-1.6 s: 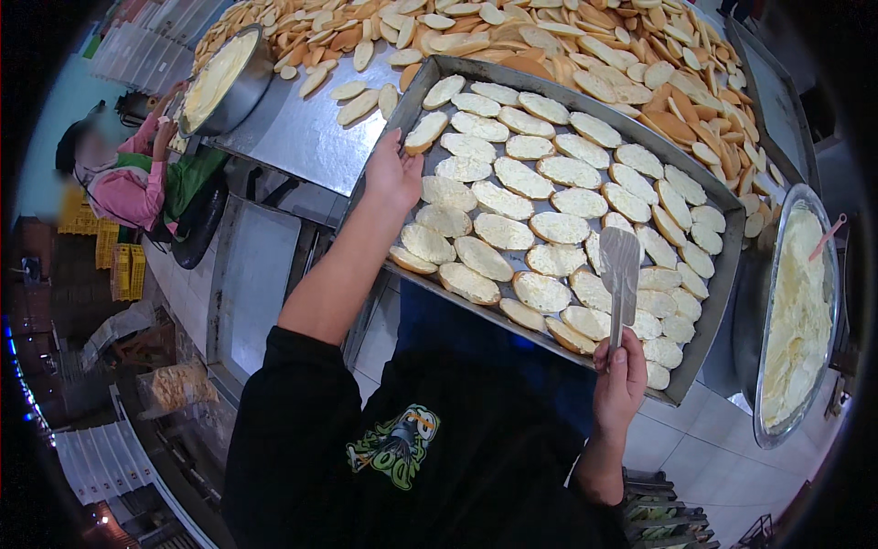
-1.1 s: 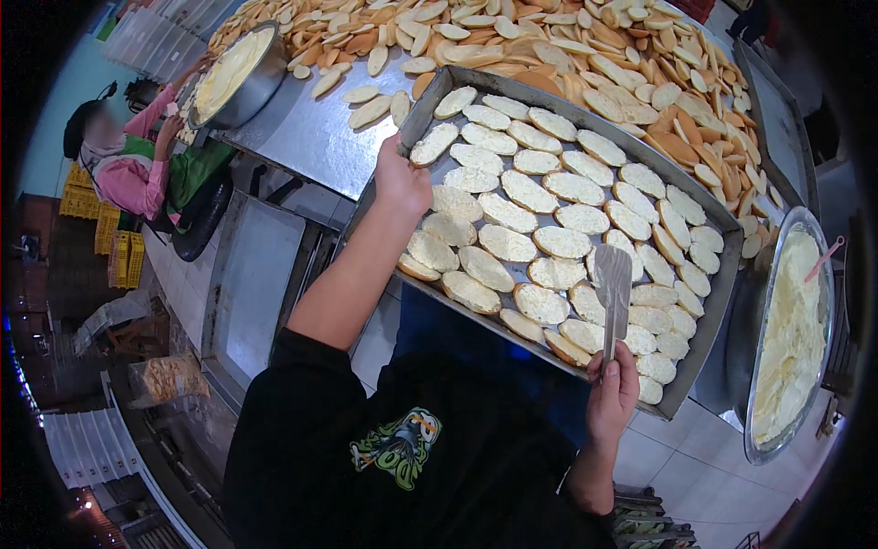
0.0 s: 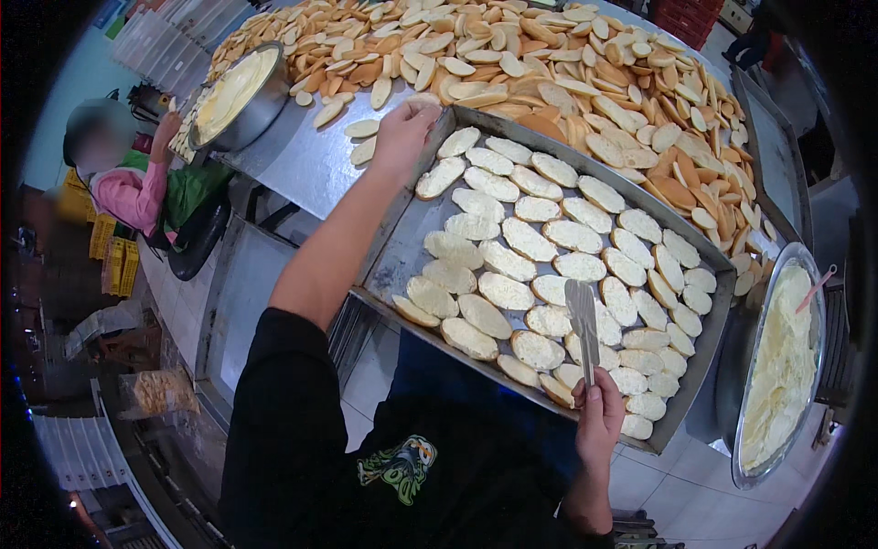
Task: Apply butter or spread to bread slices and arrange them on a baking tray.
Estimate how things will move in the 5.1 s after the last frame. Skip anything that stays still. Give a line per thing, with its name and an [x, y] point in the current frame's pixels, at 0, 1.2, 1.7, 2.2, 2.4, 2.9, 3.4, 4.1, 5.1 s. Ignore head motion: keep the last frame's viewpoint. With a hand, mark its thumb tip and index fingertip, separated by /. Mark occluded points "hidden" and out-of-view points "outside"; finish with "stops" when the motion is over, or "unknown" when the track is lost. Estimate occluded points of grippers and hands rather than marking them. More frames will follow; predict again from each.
metal spatula: [583, 320] [601, 346] [803, 429] [783, 431] [780, 432] [747, 405] [640, 372] [684, 365] [639, 358]
oval bread slice: hidden [559, 88] [552, 102] [555, 96] [570, 135] [650, 320] [628, 342] [624, 371] [636, 343]
left hand: [435, 112]/[438, 114] [544, 93]/[549, 72] [541, 110]/[546, 94] [540, 105]/[542, 87] [549, 132]/[552, 107] [626, 299]/[658, 309] [601, 326]/[643, 320] [605, 373]/[638, 332] [630, 336]/[635, 322]
right hand: [592, 391]/[589, 370] [606, 412]/[607, 391] [772, 476]/[780, 464] [776, 453]/[777, 452] [773, 459]/[772, 456] [711, 461]/[720, 440] [656, 436]/[663, 420] [670, 433]/[682, 417] [630, 415]/[635, 394]

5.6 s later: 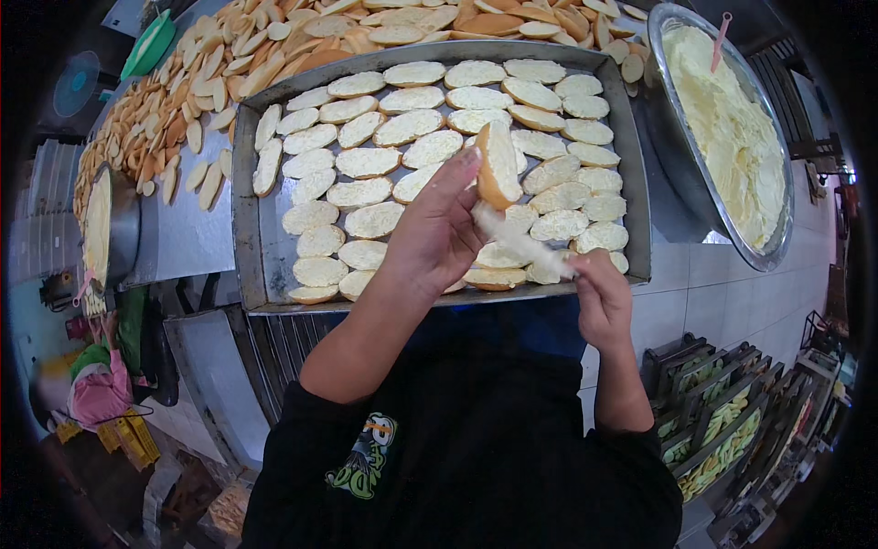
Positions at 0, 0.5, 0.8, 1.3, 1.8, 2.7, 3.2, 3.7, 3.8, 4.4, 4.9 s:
metal spatula: [524, 243] [562, 214] [557, 211] [546, 211] [546, 212] [538, 203] [551, 201] [536, 202] [534, 203] [714, 198] [787, 211]
oval bread slice: [498, 165] [274, 200] [267, 199] [271, 207] [277, 201] stops
oval bread slice: hidden hidden hidden hidden hidden hidden [235, 89] [229, 80] [231, 69] [309, 57] [306, 29]
left hand: [459, 157]/[483, 150] [258, 206]/[276, 194] [246, 203]/[265, 201] [240, 212]/[265, 215] [237, 216]/[260, 223] [240, 91]/[239, 89] [241, 99]/[238, 97] [225, 86]/[224, 92] [217, 83]/[225, 81] [314, 65]/[306, 57] [280, 39]/[298, 34]
right hand: [577, 275]/[566, 257] [583, 269]/[570, 250] [579, 268]/[565, 252] [574, 268]/[560, 250] [574, 270]/[561, 245] [576, 251]/[561, 233] [582, 248]/[570, 231] [571, 245]/[559, 229] [571, 246]/[559, 231] [711, 270]/[703, 244] [785, 235]/[784, 229]

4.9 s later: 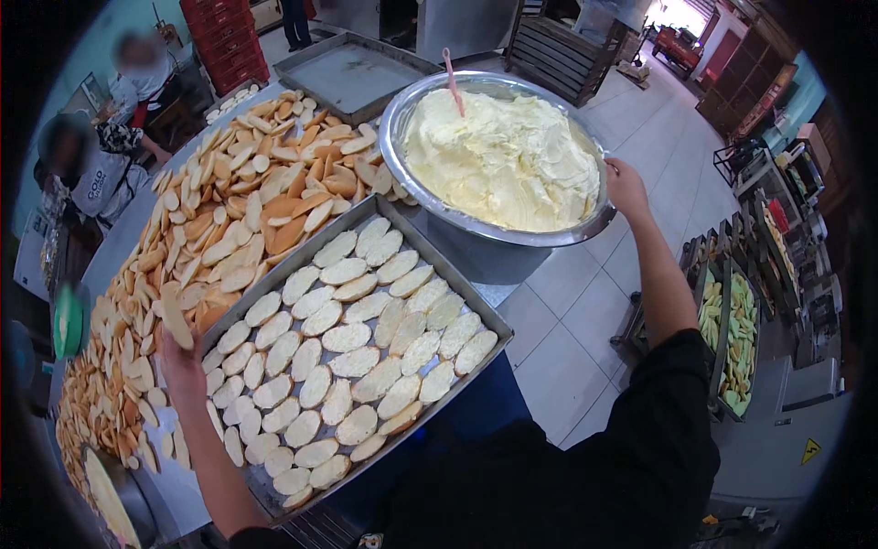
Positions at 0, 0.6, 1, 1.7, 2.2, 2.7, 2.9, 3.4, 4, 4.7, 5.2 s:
metal spatula: [593, 148] [567, 163] [464, 257] [390, 374] [381, 371] [371, 356] [371, 360] [375, 349] [397, 377] [404, 360] [398, 358]
oval bread slice: [176, 317] [266, 371] [352, 370] [347, 399] [356, 396] [349, 397] [342, 397] [344, 381] [339, 370] [272, 439] [246, 486]
left hand: [164, 334]/[173, 322] [247, 388]/[267, 364] [321, 389]/[360, 357] [311, 413]/[342, 377] [333, 411]/[344, 377] [326, 412]/[345, 376] [318, 416]/[335, 379] [321, 399]/[329, 367] [316, 384]/[330, 363] [268, 453]/[257, 433] [256, 487]/[239, 488]
right hand: [606, 166]/[603, 162] [597, 186]/[590, 190] [510, 307]/[496, 292] [451, 365]/[428, 366] [447, 369]/[422, 366] [433, 374]/[411, 363] [432, 375]/[409, 366] [425, 371]/[407, 361] [437, 373]/[419, 371] [446, 363]/[427, 362] [442, 362]/[424, 362]

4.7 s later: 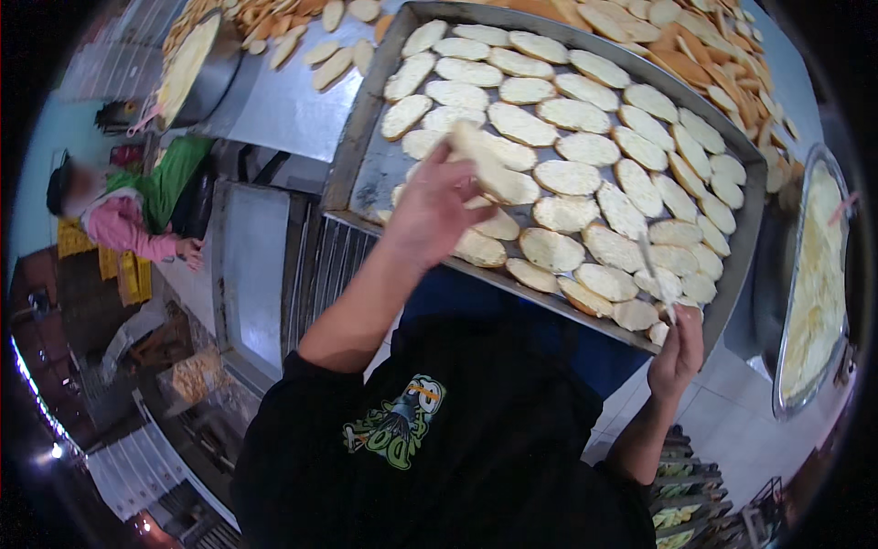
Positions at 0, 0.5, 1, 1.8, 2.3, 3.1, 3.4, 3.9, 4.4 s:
metal spatula: [654, 274] [649, 264] [649, 267] [639, 264] [639, 270] [631, 264] stops
oval bread slice: [483, 161] [366, 157] [386, 166] [383, 165] [392, 165] [384, 159] stops
left hand: [465, 168]/[469, 136] [377, 169]/[354, 150] [368, 167]/[374, 169] [351, 164]/[356, 161] [380, 180]/[383, 150] [381, 183]/[365, 154] [384, 182]/[367, 155] [380, 184]/[373, 152] [364, 182]/[372, 145]
right hand: [667, 323]/[667, 307] [663, 317]/[661, 299] [663, 324]/[662, 302] [660, 323]/[658, 301] [658, 328]/[655, 307] [656, 321]/[652, 301] stops

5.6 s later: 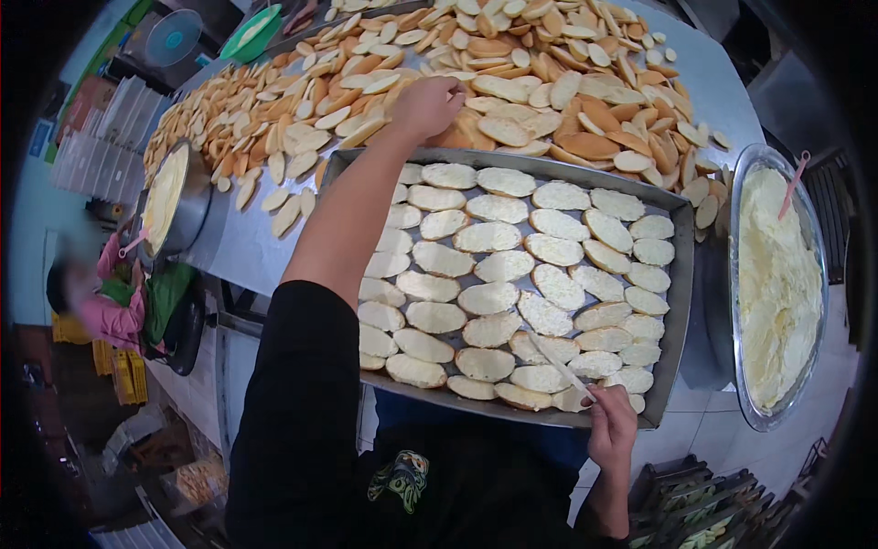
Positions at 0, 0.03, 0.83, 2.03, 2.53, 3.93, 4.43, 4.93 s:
metal spatula: [558, 364] [560, 363] [583, 370] [772, 356] [801, 373] [668, 374] [636, 373] [602, 338]
oval bread slice: hidden hidden [479, 85] [520, 77] [534, 70] [578, 374] [583, 393] [566, 375]
left hand: [460, 100]/[457, 92] [468, 98]/[465, 92] [475, 86]/[471, 82] [518, 98]/[518, 83] [531, 81]/[526, 65] [555, 366]/[590, 335] [565, 380]/[596, 339] [545, 352]/[576, 313]
right hand: [597, 403]/[591, 389] [597, 405]/[592, 390] [614, 408]/[615, 393] [745, 426]/[754, 405] [802, 387]/[805, 381] [674, 433]/[677, 423] [652, 428]/[651, 416] [618, 411]/[623, 395]

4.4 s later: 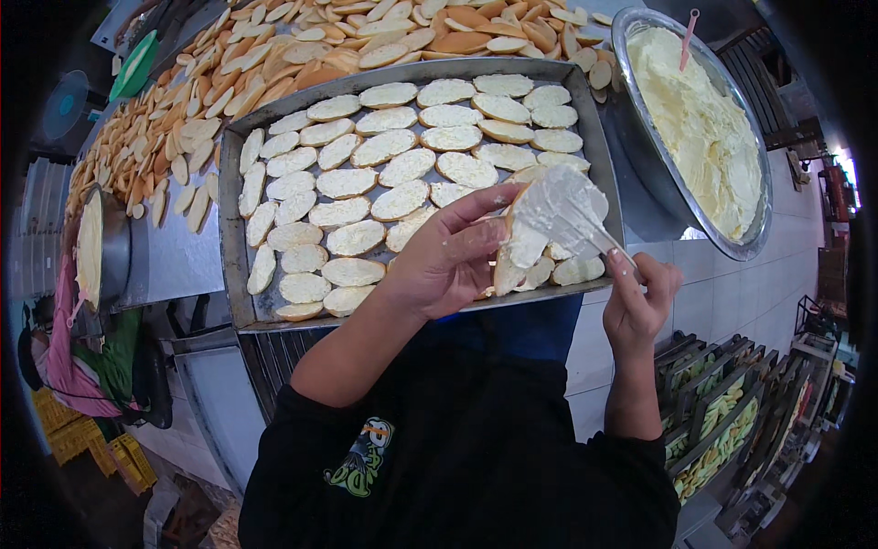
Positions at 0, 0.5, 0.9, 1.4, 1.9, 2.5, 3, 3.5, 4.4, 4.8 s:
metal spatula: [573, 217] [523, 195] [536, 179] [508, 206] [480, 260] [553, 203] [558, 203] [543, 201] [530, 205] [573, 208]
oval bread slice: [519, 240] [495, 231] [479, 228] [478, 216] [451, 200] [244, 303] [257, 298] [266, 296] stops
left hand: [489, 224]/[512, 186] [457, 205]/[483, 173] [440, 217]/[468, 185] [447, 205]/[462, 190] [416, 194]/[440, 190] [242, 313]/[228, 274] [263, 311]/[246, 289] [263, 316]/[251, 288] [282, 277]/[271, 251] [309, 253]/[292, 212]
right hand: [618, 272]/[609, 252] [574, 267]/[569, 242] [576, 246]/[568, 222] [558, 252]/[546, 233] [549, 275]/[532, 262] [577, 259]/[560, 242] [582, 264]/[566, 244] [573, 261]/[558, 236] [568, 262]/[553, 245] [605, 265]/[593, 246]

